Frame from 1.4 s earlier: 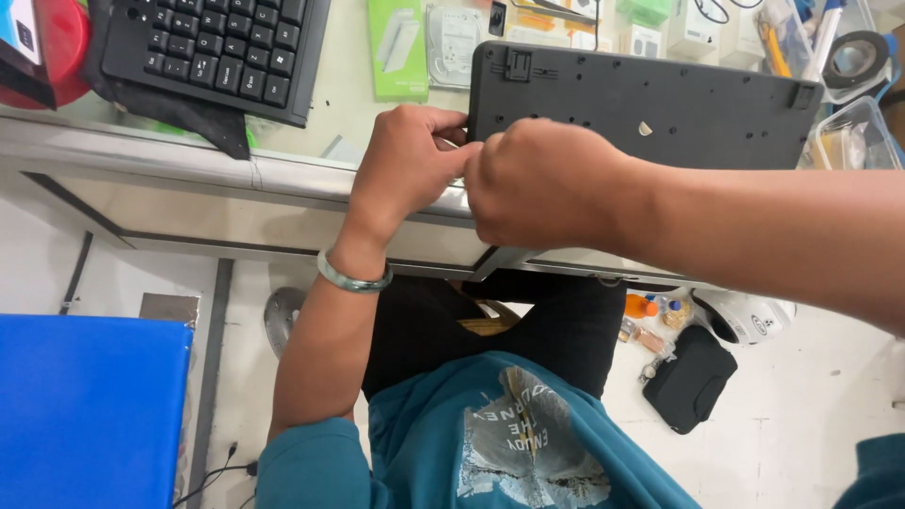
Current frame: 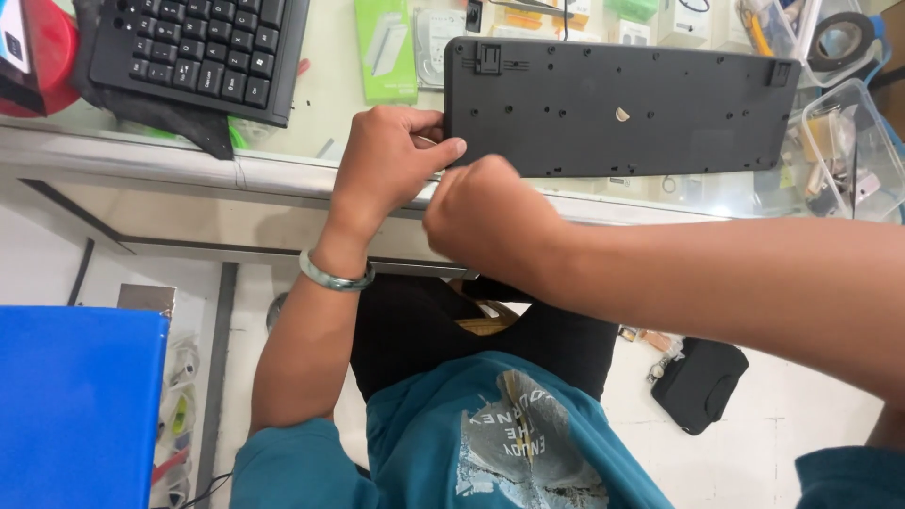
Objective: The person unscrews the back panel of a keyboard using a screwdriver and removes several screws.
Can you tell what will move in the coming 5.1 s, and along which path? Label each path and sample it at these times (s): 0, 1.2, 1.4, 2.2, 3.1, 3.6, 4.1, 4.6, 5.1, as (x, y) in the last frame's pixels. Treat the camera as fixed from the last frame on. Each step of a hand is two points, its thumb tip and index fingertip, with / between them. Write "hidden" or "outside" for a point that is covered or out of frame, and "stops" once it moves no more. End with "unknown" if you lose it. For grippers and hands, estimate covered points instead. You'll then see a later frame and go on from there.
black keyboard with screwed back panel: (619, 110) (623, 118) (629, 107) (630, 98) (628, 95) (638, 108) (655, 94) (671, 84) (655, 88)
black-handled screwdriver: (438, 175) (600, 120) outside (687, 22) (681, 18) (591, 4) (581, 2) (573, 20) outside
left hand: (456, 148)/(448, 130) (459, 139)/(453, 151) (461, 120)/(440, 108) outside (460, 15)/(460, 17) (464, 72)/(455, 49) (486, 50)/(482, 31) (487, 55)/(494, 21) (483, 38)/(492, 17)
right hand: (474, 208)/(475, 217) (602, 127)/(622, 129) outside (692, 40)/(694, 20) (685, 31)/(694, 26) (580, 11)/(580, 2) (567, 2)/outside (566, 4)/(562, 7) (503, 8)/(508, 8)

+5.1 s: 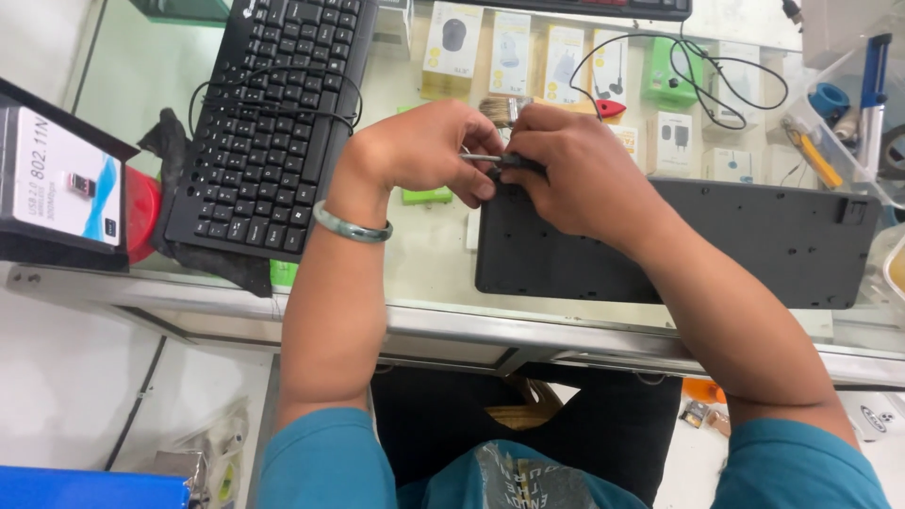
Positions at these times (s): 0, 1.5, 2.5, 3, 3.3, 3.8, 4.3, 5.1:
black keyboard with screwed back panel: (672, 239) (657, 240) (665, 234) (676, 230) (671, 230) (632, 229) (652, 239) (652, 239)
black-handled screwdriver: (506, 160) (504, 153) (617, 129) (644, 142) (601, 168) (509, 149) (535, 133) (520, 127)
metal tweezers: (492, 146) (492, 146) (492, 146) (492, 146) (492, 146) hidden hidden (414, 135)
left hand: (492, 195)/(502, 173) (486, 184)/(498, 155) (489, 169)/(490, 152) (488, 158)/(497, 149) (484, 162)/(497, 153) (473, 170)/(483, 148) (458, 147)/(512, 157) (365, 145)/(374, 145)
right hand: (511, 172)/(515, 172) (499, 166)/(515, 176) (588, 135)/(595, 142) (612, 141)/(617, 149) (571, 170)/(571, 167) (500, 158)/(495, 157) (536, 143)/(527, 138) (514, 131)/(509, 129)

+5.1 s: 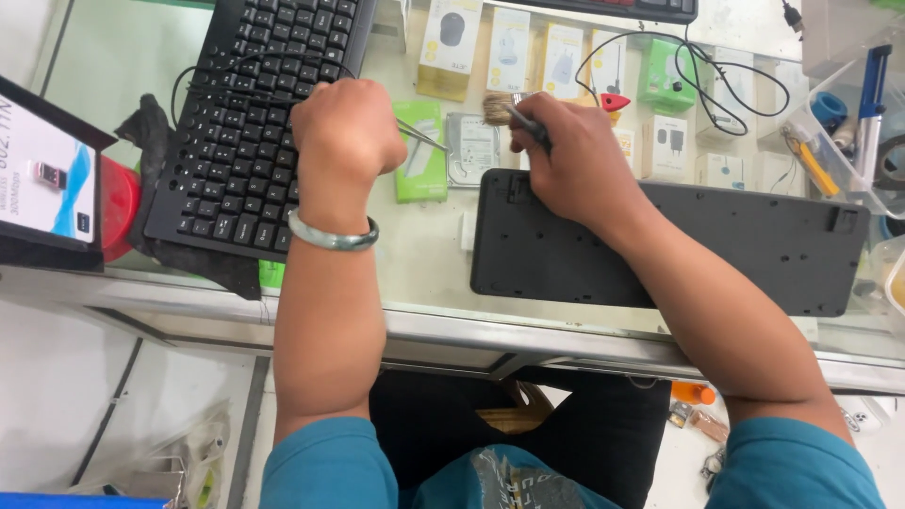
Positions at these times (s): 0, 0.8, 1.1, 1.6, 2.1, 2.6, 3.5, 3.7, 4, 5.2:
black-handled screwdriver: (532, 129) (509, 157) (518, 157) (520, 142) (583, 130) (558, 130) (543, 121) (533, 131) (533, 128) (584, 108)
metal tweezers: (419, 134) (378, 118) stops
left hand: (366, 144)/(375, 144) (483, 173)/(497, 179) (486, 172)/(500, 178) (483, 170)/(502, 174) (502, 165)/(510, 155) (510, 169)/(515, 156) (502, 163)/(507, 127) (512, 172)/(512, 131) (507, 171)/(505, 140) (502, 162)/(510, 158)
right hand: (525, 133)/(520, 131) (514, 155)/(501, 163) (505, 159)/(493, 163) (497, 166)/(514, 168) (545, 163)/(547, 167) (527, 157)/(535, 161) (518, 155)/(534, 154) (517, 166)/(530, 162) (513, 170)/(535, 166) (556, 129)/(560, 111)

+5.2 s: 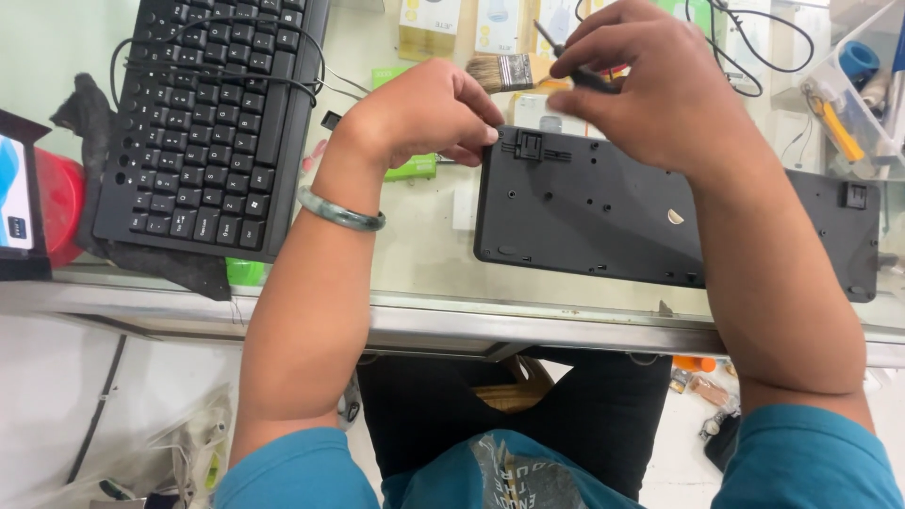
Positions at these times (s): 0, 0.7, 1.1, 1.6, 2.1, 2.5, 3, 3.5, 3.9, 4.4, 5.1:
black keyboard with screwed back panel: (679, 215) (691, 196) (698, 196) (697, 197) (695, 199) (692, 197) (690, 198) (695, 201) (680, 211) stops
black-handled screwdriver: (583, 71) outside (622, 33) (586, 73) (572, 80) (550, 97) (573, 78) (536, 98) (532, 97) (511, 110) (533, 102)
left hand: (490, 137)/(499, 131) (522, 116)/(508, 113) (525, 128)/(509, 109) (523, 130)/(505, 115) (518, 131)/(505, 122) (519, 132)/(502, 122) (518, 134)/(497, 125) (512, 137)/(482, 133) (507, 141)/(456, 126) (518, 138)/(483, 139) (513, 138)/(477, 133)
right hand: (551, 97)/(555, 75) outside (630, 42)/outside (593, 84)/(610, 31) (583, 86)/(595, 40) (558, 89)/(550, 75) (525, 64)/(593, 73) (547, 105)/(584, 97) (550, 132)/(581, 81) (500, 121)/(560, 83) (583, 87)/(595, 89)

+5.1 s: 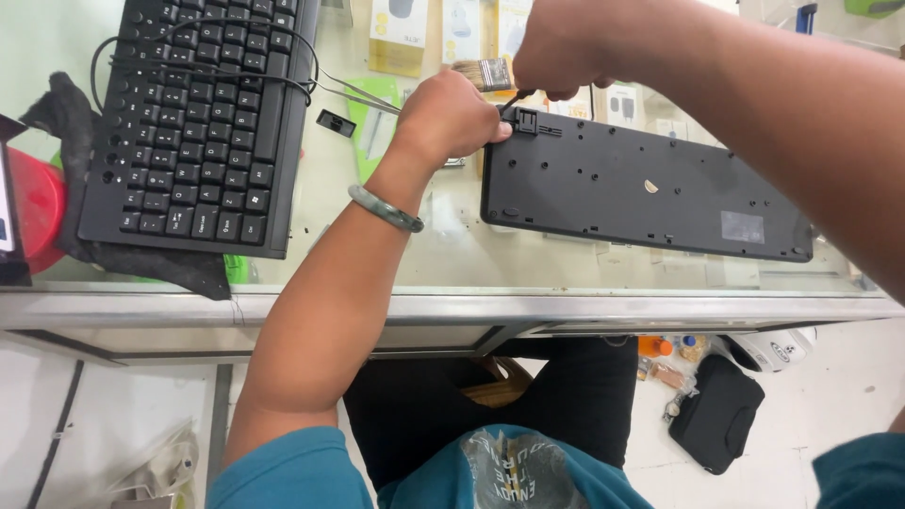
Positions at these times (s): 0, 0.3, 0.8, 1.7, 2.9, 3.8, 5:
black-handled screwdriver: (522, 95) (525, 89) (504, 106) (505, 106) hidden (520, 91) (507, 110)
right hand: (565, 80)/(576, 81) (579, 72)/(565, 75) (543, 72)/(558, 87) (505, 96)/(571, 86) (522, 97)/(524, 96) (564, 76)/(550, 76) (544, 80)/(556, 103)

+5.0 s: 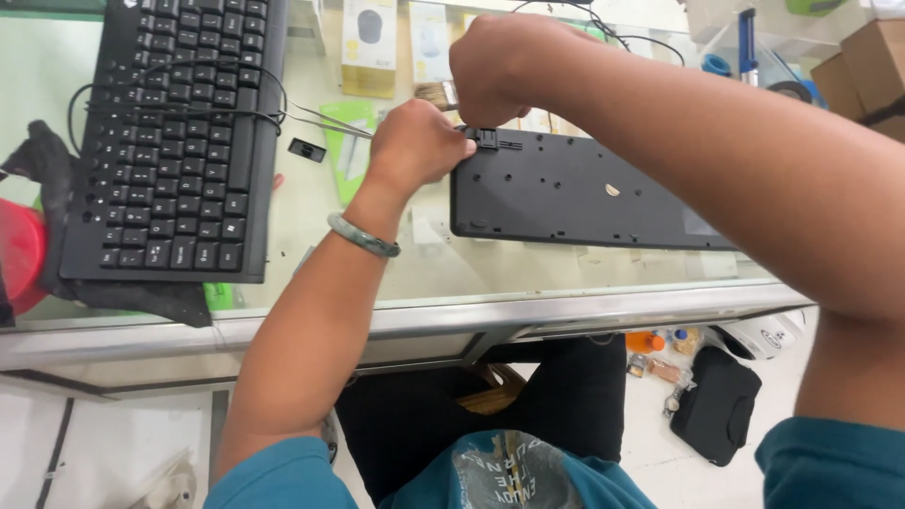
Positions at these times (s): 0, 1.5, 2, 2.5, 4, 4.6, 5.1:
black keyboard with screwed back panel: (614, 192) (603, 195) (588, 201) (583, 196) (605, 197) stops
black-handled screwdriver: (465, 127) hidden (692, 60) (630, 80) (578, 149) (533, 171) (537, 166)
left hand: (461, 149)/(435, 158) (460, 143)/(439, 165) (434, 140)/(412, 168) (432, 93)/(443, 91) (515, 188)/(508, 149) (513, 182)/(522, 137) (513, 183)/(514, 149)

